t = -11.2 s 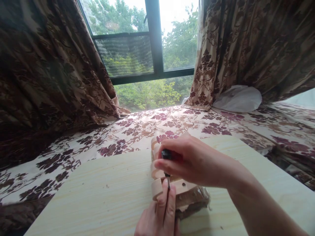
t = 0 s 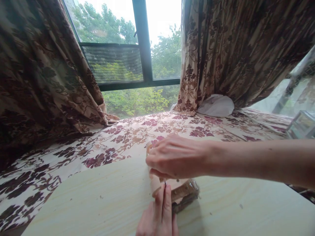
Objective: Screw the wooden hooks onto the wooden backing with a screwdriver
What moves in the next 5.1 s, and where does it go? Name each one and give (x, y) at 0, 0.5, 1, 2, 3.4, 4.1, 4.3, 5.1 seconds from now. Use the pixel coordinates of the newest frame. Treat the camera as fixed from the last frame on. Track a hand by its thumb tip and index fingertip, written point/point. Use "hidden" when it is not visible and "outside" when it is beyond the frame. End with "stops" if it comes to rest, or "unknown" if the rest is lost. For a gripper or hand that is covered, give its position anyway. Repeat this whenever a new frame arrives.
screwdriver with dark green and black handle: (164, 178) (164, 176) (163, 176) (163, 172) (165, 177) (165, 167) (166, 162) (165, 170)
left hand: (163, 208)/(167, 189) (163, 208)/(167, 189) (163, 209)/(167, 189) (164, 209)/(167, 189) (165, 209)/(168, 189) (161, 208)/(169, 189) (161, 208)/(169, 190) outside
right hand: (155, 164)/(162, 165) (155, 163)/(162, 165) (153, 164)/(158, 164) (153, 163)/(161, 163) (156, 170)/(163, 167) (164, 170)/(166, 167) (166, 163)/(171, 164) (158, 169)/(164, 173)

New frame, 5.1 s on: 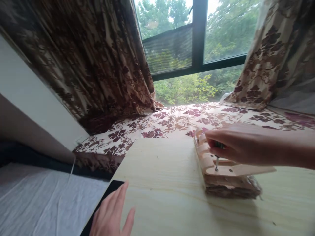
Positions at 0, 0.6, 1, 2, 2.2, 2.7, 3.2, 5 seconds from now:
screwdriver with dark green and black handle: (219, 148) (218, 148) (220, 147) (218, 145) (220, 143) (219, 142) (219, 143) (216, 140)
left hand: (124, 211)/(120, 188) (121, 226)/(112, 200) (241, 217)/(217, 179) (217, 183)/(216, 167) (217, 183)/(217, 167) (214, 181)/(217, 167) (214, 181)/(217, 168) unknown
right hand: (212, 145)/(217, 151) (212, 148)/(219, 151) (216, 145)/(219, 148) (214, 142)/(220, 145) (216, 144)/(223, 145) (215, 142)/(222, 143) (215, 143)/(223, 145) (211, 139)/(216, 143)

